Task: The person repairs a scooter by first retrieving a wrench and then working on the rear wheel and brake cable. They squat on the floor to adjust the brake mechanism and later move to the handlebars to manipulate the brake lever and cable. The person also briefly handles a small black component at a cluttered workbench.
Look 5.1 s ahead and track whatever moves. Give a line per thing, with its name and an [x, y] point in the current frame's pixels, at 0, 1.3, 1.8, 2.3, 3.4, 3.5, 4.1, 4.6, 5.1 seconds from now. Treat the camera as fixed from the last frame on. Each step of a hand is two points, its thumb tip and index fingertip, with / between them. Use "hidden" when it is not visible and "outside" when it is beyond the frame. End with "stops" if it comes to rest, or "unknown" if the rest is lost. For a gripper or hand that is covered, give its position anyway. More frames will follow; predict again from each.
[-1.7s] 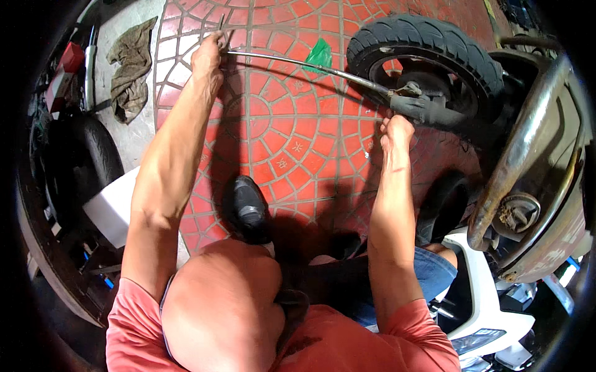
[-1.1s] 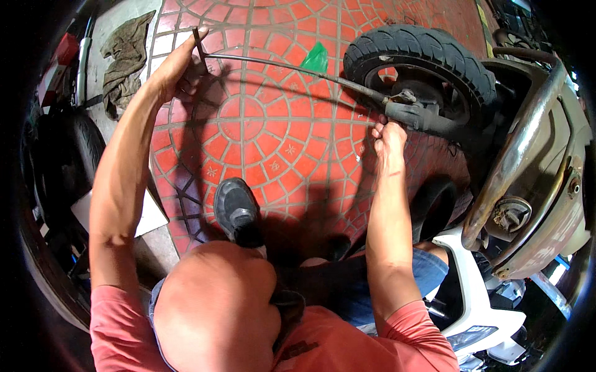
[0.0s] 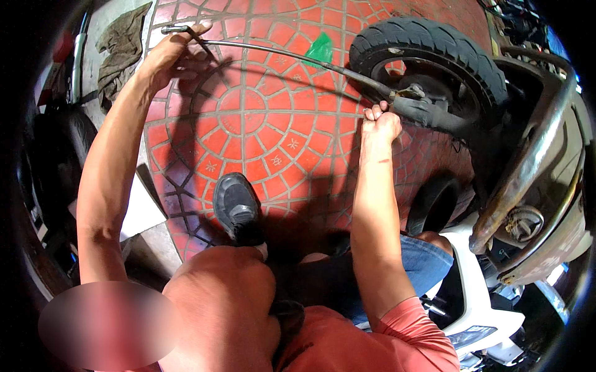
long T-handle socket wrench: [289, 54] [259, 23] [261, 14] [260, 13] [260, 22] [264, 25] [269, 18] [273, 24] [269, 14]
small metal hand tool: hidden [375, 79] [373, 97] [389, 95] [386, 81] [388, 82] [384, 74] stops
left hand: [205, 27]/[206, 45] [184, 38]/[176, 54] [189, 28]/[181, 28] [192, 17]/[182, 24] [195, 26]/[182, 39] [200, 27]/[184, 41] [198, 8]/[192, 19] [179, 42]/[190, 30] [181, 14]/[191, 15]
right hand: [390, 106]/[390, 101] [373, 86]/[366, 83] [373, 102]/[362, 97] [384, 103]/[376, 99] [385, 95]/[379, 88] [384, 93]/[379, 88] [380, 85]/[376, 81] [376, 76]/[373, 73] [383, 77]/[374, 74]

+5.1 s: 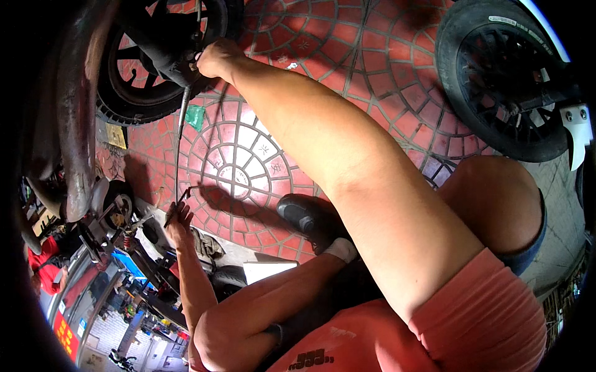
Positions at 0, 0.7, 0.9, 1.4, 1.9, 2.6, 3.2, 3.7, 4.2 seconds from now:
long T-handle socket wrench: [178, 147] [177, 147] [177, 147] [182, 148] [183, 145] [185, 147] [179, 145] [182, 203] [201, 130]
left hand: [172, 211]/[175, 203] [179, 208]/[174, 202] [177, 205]/[176, 201] [173, 206]/[189, 199] [184, 204]/[185, 198] [179, 205]/[189, 192] [172, 205]/[178, 194] [181, 212]/[182, 207] [171, 187]/[185, 183]
right hand: [201, 58]/[208, 59] [201, 58]/[208, 57] [200, 58]/[208, 57] [205, 61]/[208, 57] [208, 61]/[211, 59] [206, 61]/[210, 58] [209, 60]/[214, 57] [205, 61]/[210, 57] [216, 43]/[219, 47]

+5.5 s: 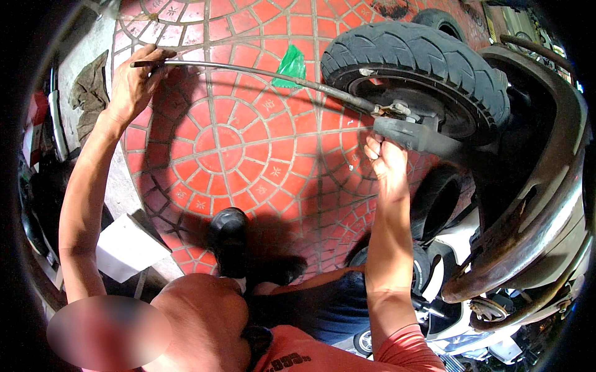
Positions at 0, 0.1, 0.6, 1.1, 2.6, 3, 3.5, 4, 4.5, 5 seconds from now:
long T-handle socket wrench: [270, 74] [268, 75] [271, 94] [265, 75] [271, 71] [275, 86] [270, 71] [272, 76] [272, 83] [273, 83]
left hand: [163, 63]/[170, 52] [163, 71]/[172, 58] [175, 102]/[188, 94] [162, 71]/[167, 67] [158, 56]/[171, 42] [163, 75]/[177, 73] [166, 55]/[170, 45] [163, 53]/[183, 74] [164, 81]/[173, 71] [158, 64]/[177, 66]
right hand: [386, 120]/[384, 128] [386, 119]/[383, 127] [385, 119]/[380, 122] [385, 119]/[377, 116] [385, 120]/[378, 119] [385, 120]/[380, 121] [385, 120]/[375, 116] [385, 120]/[374, 116] [386, 121]/[374, 117] [388, 124]/[376, 121]

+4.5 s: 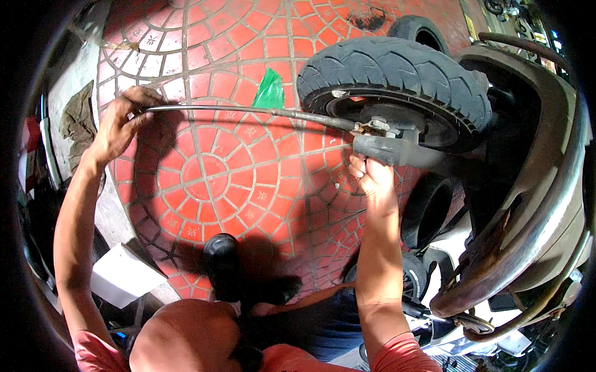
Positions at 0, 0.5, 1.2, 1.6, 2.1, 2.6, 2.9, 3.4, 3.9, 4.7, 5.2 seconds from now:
long T-handle socket wrench: [251, 110] [253, 109] [251, 106] [253, 104] [255, 106] [193, 131] [196, 147] [207, 141] hidden hidden hidden
left hand: [148, 113]/[156, 102] [141, 95]/[160, 97] [151, 97]/[158, 79] [143, 83]/[162, 95] [155, 93]/[163, 92] [102, 118]/[105, 126] [111, 128]/[116, 136] [128, 139]/[127, 152] unknown
right hand: [369, 137]/[357, 134] [371, 140]/[359, 138] [369, 139]/[355, 136] [367, 138]/[355, 134] [367, 138]/[364, 145] [362, 137]/[358, 138] [360, 143]/[354, 139] [270, 208]/[265, 220] outside unknown

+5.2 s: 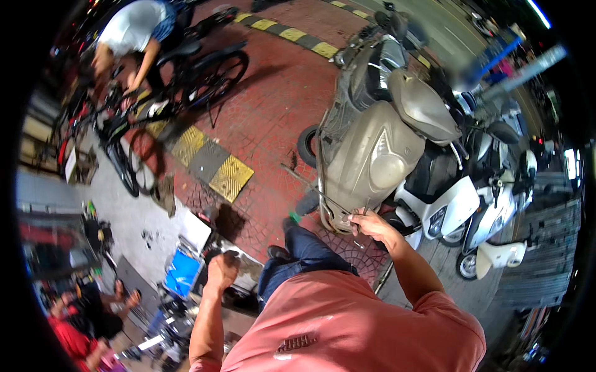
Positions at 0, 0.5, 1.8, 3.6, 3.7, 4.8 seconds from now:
long T-handle socket wrench: [321, 193] [325, 159] [325, 122] [328, 132] [327, 133] [311, 133]
left hand: [237, 260]/[236, 255] [285, 130]/[287, 125] [380, 67]/[391, 66] [379, 76]/[391, 73] [383, 84]/[394, 80] [402, 95]/[401, 110]
right hand: [350, 217]/[350, 223] [339, 178]/[340, 188] [319, 148]/[311, 145] [322, 162]/[313, 159] [325, 159]/[316, 158] [290, 135]/[295, 137]

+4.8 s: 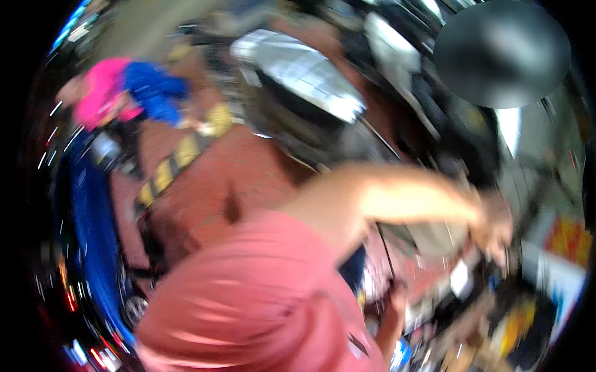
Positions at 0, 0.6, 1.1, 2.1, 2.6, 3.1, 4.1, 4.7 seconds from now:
long T-handle socket wrench: [386, 253] [363, 210] [362, 198] [360, 177] [361, 179] [360, 175] [240, 191] [164, 173]
beige scooter's handlebar with mirrors: hidden [481, 179] [457, 119] [456, 112] [455, 114] [456, 116] [430, 104] [430, 104]
left hand: [497, 257]/[489, 237] [488, 239]/[487, 222] [483, 245]/[480, 227] [409, 75]/[414, 69] [409, 77]/[419, 70] [403, 71]/[415, 56] [165, 143]/[168, 143] [136, 108]/[137, 111]
right hand: [388, 284]/[389, 276] [363, 227]/[367, 230] [365, 197]/[371, 201] [363, 205]/[365, 211] [363, 204]/[365, 210] [367, 194]/[370, 204] [245, 178]/[244, 181] [181, 161]/[175, 163]

